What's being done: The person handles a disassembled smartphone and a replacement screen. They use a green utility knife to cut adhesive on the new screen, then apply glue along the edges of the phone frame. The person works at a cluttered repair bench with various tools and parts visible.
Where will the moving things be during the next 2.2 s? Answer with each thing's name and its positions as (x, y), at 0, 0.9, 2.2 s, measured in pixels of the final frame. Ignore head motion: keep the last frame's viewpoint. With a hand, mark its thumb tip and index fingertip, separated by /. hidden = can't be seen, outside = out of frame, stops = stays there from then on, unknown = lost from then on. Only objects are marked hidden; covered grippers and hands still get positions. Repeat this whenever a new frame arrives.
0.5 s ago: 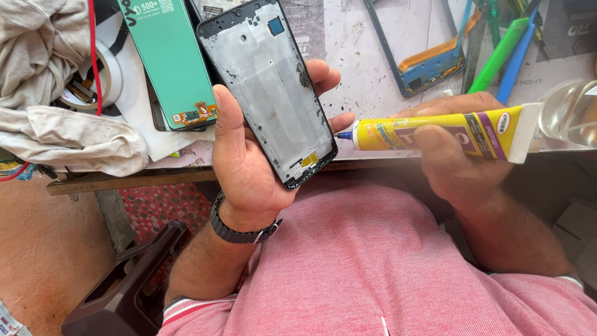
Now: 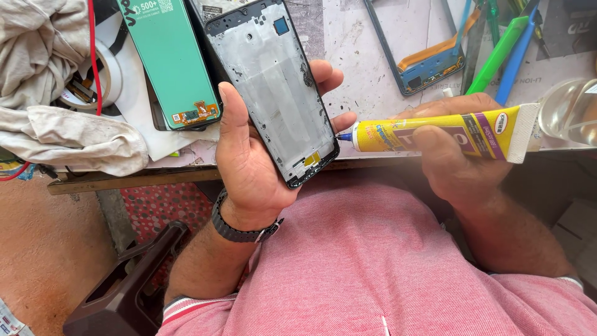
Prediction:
black and silver phone frame: (271, 91) (273, 94) (300, 121)
yellow glue tube: (441, 133) (440, 130) (415, 157)
left hand: (215, 89)/(303, 67) (216, 91)/(300, 66) (260, 87)/(320, 100)
right hand: (427, 127)/(433, 115) (424, 124)/(429, 110) (391, 168)/(387, 151)

